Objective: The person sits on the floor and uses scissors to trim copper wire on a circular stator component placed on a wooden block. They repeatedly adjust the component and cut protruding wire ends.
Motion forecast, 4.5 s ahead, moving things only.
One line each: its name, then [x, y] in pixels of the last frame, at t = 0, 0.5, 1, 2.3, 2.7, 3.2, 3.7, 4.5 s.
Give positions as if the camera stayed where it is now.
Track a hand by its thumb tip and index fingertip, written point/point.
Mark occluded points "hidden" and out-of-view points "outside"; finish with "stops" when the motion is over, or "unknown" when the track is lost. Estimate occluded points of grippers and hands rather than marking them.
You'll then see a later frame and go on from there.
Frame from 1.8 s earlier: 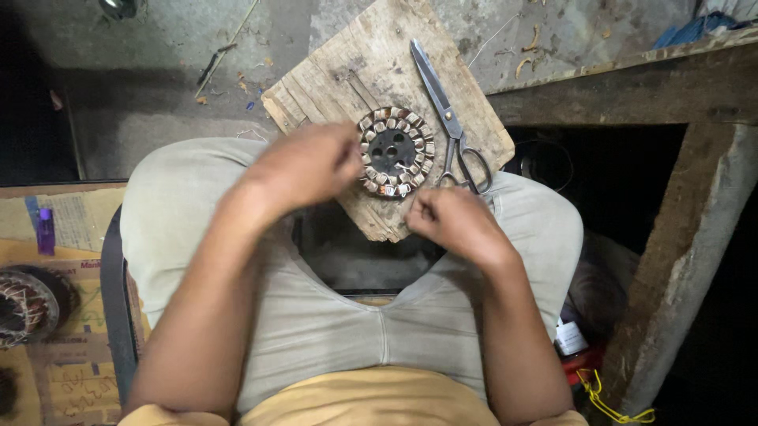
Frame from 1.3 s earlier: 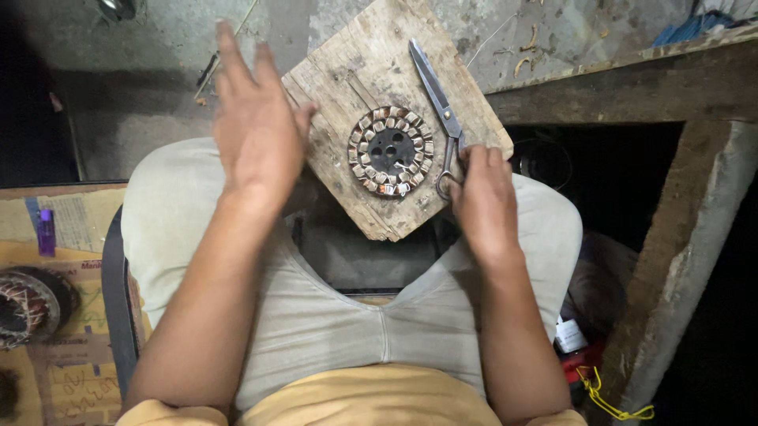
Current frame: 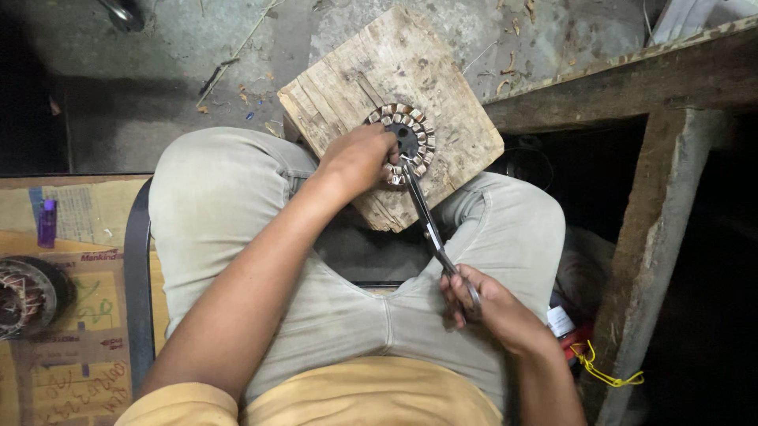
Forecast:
large metal scissors: [434, 240] [437, 234] [428, 227] [415, 228] [405, 222] [434, 203] [423, 200] [423, 199]
left hand: [384, 171]/[388, 157] [384, 179]/[388, 156] [384, 183]/[387, 154] [376, 153]/[386, 135] [371, 156]/[380, 119] [373, 159]/[386, 153] [383, 160]/[383, 149] [386, 167]/[390, 160]
right hand: [452, 277]/[443, 290] [455, 273]/[454, 288] [453, 260]/[454, 279] [426, 260]/[434, 286] [404, 257]/[417, 274] [443, 237]/[422, 249] [431, 231]/[416, 249] [431, 229]/[415, 249]

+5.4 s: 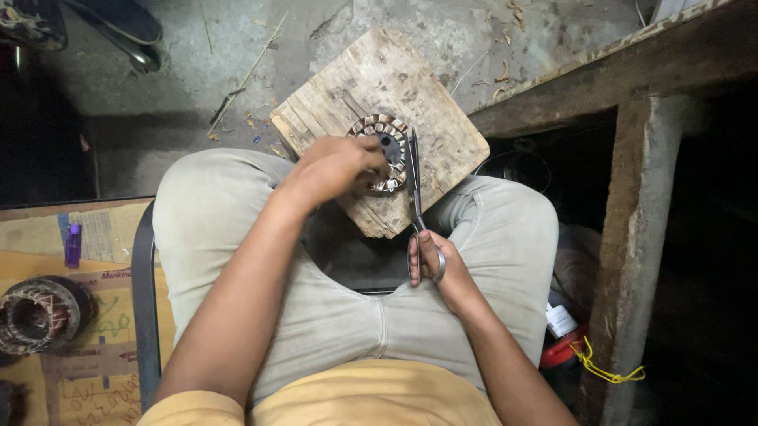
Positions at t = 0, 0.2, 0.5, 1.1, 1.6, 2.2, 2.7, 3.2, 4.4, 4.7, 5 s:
flat round copper-wound stator: [379, 153] [378, 153] [381, 149] [392, 157] [383, 169] [379, 158] [381, 154] stops
left hand: [364, 173]/[382, 169] [371, 170]/[378, 170] [379, 166]/[380, 166] [388, 175]/[388, 164] [385, 184]/[383, 166] [368, 161]/[364, 153] [379, 174]/[373, 170] [377, 197]/[369, 188] [376, 169]/[373, 163] [376, 161]/[376, 157] [368, 171]/[375, 168]
right hand: [425, 231]/[412, 254] [423, 232]/[410, 255] [425, 231]/[413, 254] [423, 235]/[413, 258] [410, 238]/[406, 258] stops

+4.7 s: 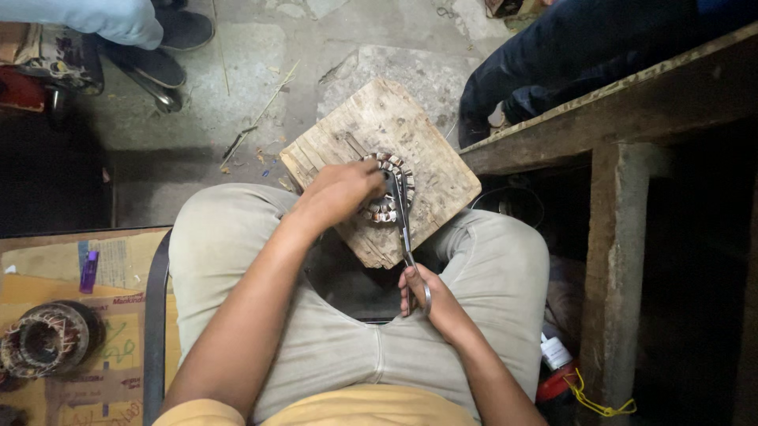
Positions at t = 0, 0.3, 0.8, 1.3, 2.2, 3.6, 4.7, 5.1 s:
large metal scissors: [405, 241] [405, 242] [412, 240] [406, 274] [400, 269] [400, 266] [403, 263] [432, 248]
left hand: [376, 196]/[376, 191] [369, 204]/[375, 201] [380, 224]/[381, 210] [370, 210]/[367, 201] [375, 210]/[372, 201] [376, 207]/[375, 205] [359, 192]/[359, 192] [286, 138]/[255, 115]
right hand: [410, 267]/[401, 288] [409, 268]/[401, 288] [427, 262]/[408, 286] [437, 294]/[414, 328] [433, 286]/[411, 322] [429, 283]/[418, 320] [429, 280]/[424, 317] [454, 280]/[426, 302]

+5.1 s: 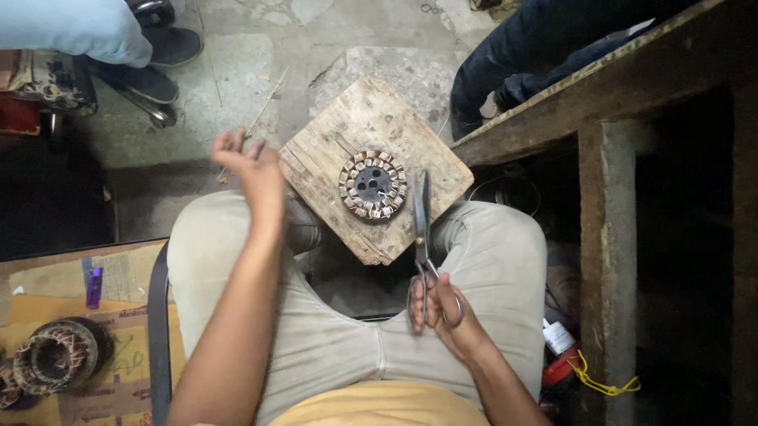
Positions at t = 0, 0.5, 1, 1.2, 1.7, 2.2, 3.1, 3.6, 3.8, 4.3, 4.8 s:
large metal scissors: [422, 244] [425, 188] [413, 172] stops
left hand: [269, 143]/[235, 123] [361, 203]/[366, 200] [365, 198]/[364, 190] [360, 186]/[362, 178] [364, 196]/[365, 188] [365, 201]/[364, 191] [363, 199]/[364, 196] [356, 190]/[360, 184] [359, 203]/[361, 196] [358, 208]/[359, 204] [361, 205]/[367, 186]
right hand: [445, 275]/[419, 298] [414, 221]/[440, 226] [410, 217]/[427, 199] [410, 217]/[422, 196] [400, 211]/[405, 195] [378, 220]/[381, 203] [382, 217]/[383, 204] [380, 217]/[382, 206] [381, 216]/[382, 206] [384, 223]/[385, 213] [385, 208]/[386, 198]

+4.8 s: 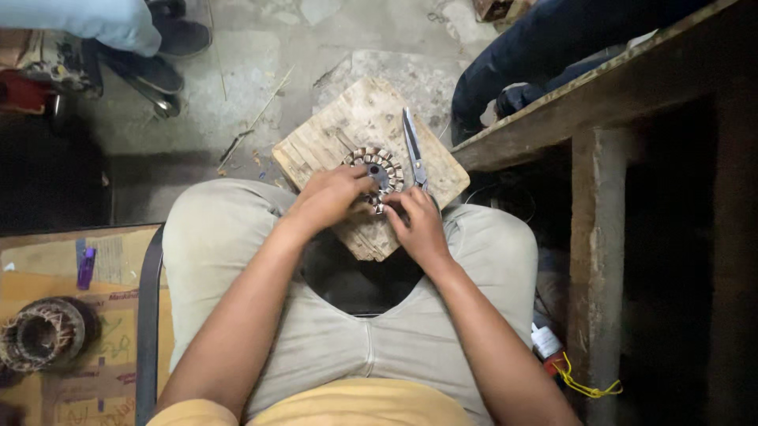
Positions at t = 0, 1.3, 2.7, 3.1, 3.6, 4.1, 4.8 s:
flat round copper-wound stator: [372, 180] [365, 192] [369, 192] [372, 194] [374, 192] [371, 197] [370, 213]
left hand: [364, 209]/[371, 191] [350, 178]/[360, 169] [368, 217]/[372, 208] [374, 209]/[373, 204] [368, 208]/[371, 195] [353, 192]/[367, 179] [385, 216]/[385, 211]
right hand: [387, 213]/[388, 203] [378, 201]/[377, 196] [413, 197]/[419, 174] [396, 207]/[396, 197] [378, 218]/[385, 214] [383, 225]/[385, 217] [397, 216]/[405, 209]

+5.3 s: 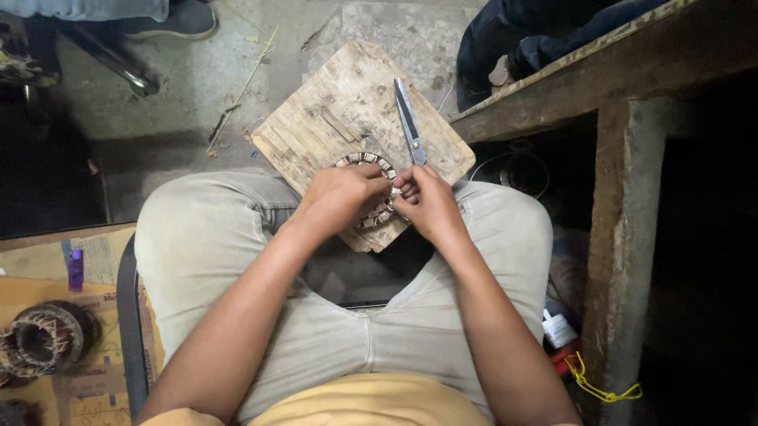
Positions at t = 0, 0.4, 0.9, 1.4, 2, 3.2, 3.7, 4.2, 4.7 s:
left hand: [374, 199]/[380, 193] [380, 199]/[377, 187] [379, 199]/[383, 190] [376, 199]/[377, 194] [366, 204]/[375, 200] [374, 211]/[379, 198] [389, 233]/[383, 220] [369, 228]/[371, 218] [372, 202]/[372, 197]
right hand: [395, 199]/[399, 186] [395, 199]/[398, 186] [396, 198]/[399, 187] [396, 199]/[398, 187] [395, 196]/[396, 185] [397, 199]/[398, 188] [407, 195]/[408, 181] [397, 230]/[395, 219] [413, 224]/[412, 197]

